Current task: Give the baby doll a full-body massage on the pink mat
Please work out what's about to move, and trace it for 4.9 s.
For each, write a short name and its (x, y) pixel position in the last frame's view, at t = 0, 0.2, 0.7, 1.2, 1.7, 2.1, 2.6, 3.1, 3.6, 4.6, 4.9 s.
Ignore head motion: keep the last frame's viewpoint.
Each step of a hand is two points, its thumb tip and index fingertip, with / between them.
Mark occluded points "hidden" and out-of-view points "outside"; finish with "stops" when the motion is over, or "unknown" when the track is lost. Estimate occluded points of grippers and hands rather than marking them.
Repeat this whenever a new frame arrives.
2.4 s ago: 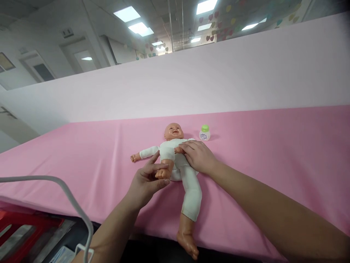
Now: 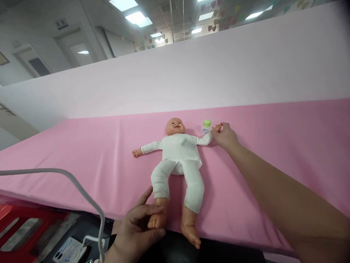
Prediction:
left hand: (162, 232)/(160, 210) (167, 237)/(165, 215) (157, 187)/(153, 169) (166, 162)/(163, 150) (157, 225)/(157, 202) (160, 228)/(161, 205) (168, 184)/(167, 169) (174, 169)/(173, 157) (170, 223)/(169, 204) (170, 168)/(168, 156) (172, 175)/(171, 163)
right hand: (212, 131)/(220, 125) (213, 133)/(220, 130) (189, 142)/(188, 139) (186, 147)/(180, 148) (210, 127)/(215, 124) (214, 132)/(222, 128) (190, 140)/(188, 133) (187, 146)/(183, 141) (216, 131)/(222, 128) (186, 147)/(182, 146) (186, 146)/(184, 144)

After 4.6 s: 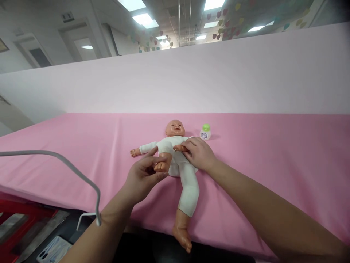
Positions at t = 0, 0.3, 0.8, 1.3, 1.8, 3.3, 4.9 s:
left hand: (168, 170)/(167, 158) (170, 177)/(169, 165) (155, 232)/(157, 216) (148, 229)/(148, 194) (140, 158)/(136, 152) (140, 150)/(137, 146) (142, 138)/(144, 136)
right hand: (185, 150)/(181, 149) (185, 149)/(183, 147) (215, 135)/(220, 134) (217, 143)/(224, 140) (188, 238)/(183, 199) (207, 225)/(210, 195) (199, 244)/(194, 218)

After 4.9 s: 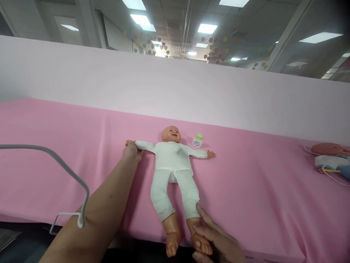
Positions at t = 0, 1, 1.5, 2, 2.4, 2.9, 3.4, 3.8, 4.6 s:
left hand: (135, 140)/(137, 139) (172, 158)/(174, 157) (142, 137)/(143, 138) (148, 139)/(145, 136) (171, 149)/(172, 141) (172, 152)/(175, 146) unknown
right hand: (197, 249)/(193, 223) (185, 177)/(182, 164) (203, 217)/(199, 196) (195, 239)/(190, 215) (202, 198)/(199, 179) (183, 178)/(180, 164) (196, 227)/(194, 204) (186, 256)/(181, 229) (181, 175)/(178, 164)

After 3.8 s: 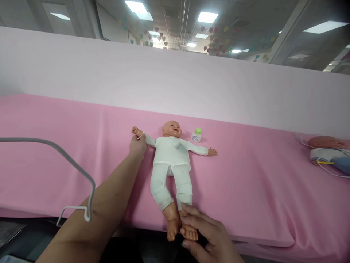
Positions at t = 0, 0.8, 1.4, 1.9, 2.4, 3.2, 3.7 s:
left hand: (144, 135)/(143, 136) (167, 148)/(170, 141) (156, 137)/(155, 140) (143, 134)/(145, 135) (167, 144)/(166, 139) (150, 132)/(151, 137) (140, 133)/(142, 137)
right hand: (183, 244)/(179, 219) (179, 169)/(176, 159) (189, 234)/(188, 210) (184, 236)/(181, 215) (188, 186)/(188, 172) (193, 194)/(193, 178) (193, 231)/(191, 211)

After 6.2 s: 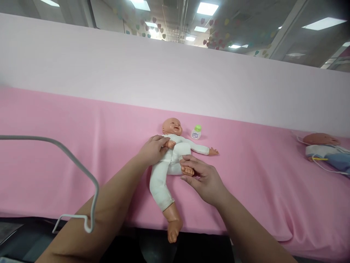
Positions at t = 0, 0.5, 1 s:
left hand: (166, 148)/(171, 140) (156, 135)/(150, 127) (141, 134)/(121, 126)
right hand: (183, 177)/(179, 166) (189, 195)/(186, 180) (190, 231)/(183, 214)

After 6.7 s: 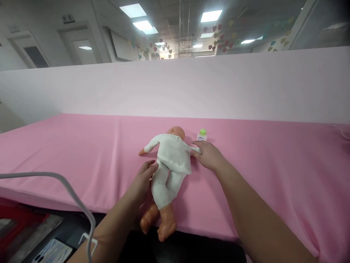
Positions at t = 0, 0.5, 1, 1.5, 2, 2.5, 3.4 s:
left hand: (159, 162)/(160, 161) (175, 178)/(170, 174) (164, 175)/(166, 172) (157, 172)/(158, 175) (162, 157)/(161, 163) (164, 148)/(166, 151) (173, 169)/(180, 162)
right hand: (190, 151)/(190, 145) (173, 165)/(174, 150) (176, 163)/(176, 148) (174, 164)/(175, 150) (171, 166)/(172, 151) (171, 167)/(172, 152) (175, 188)/(175, 163)

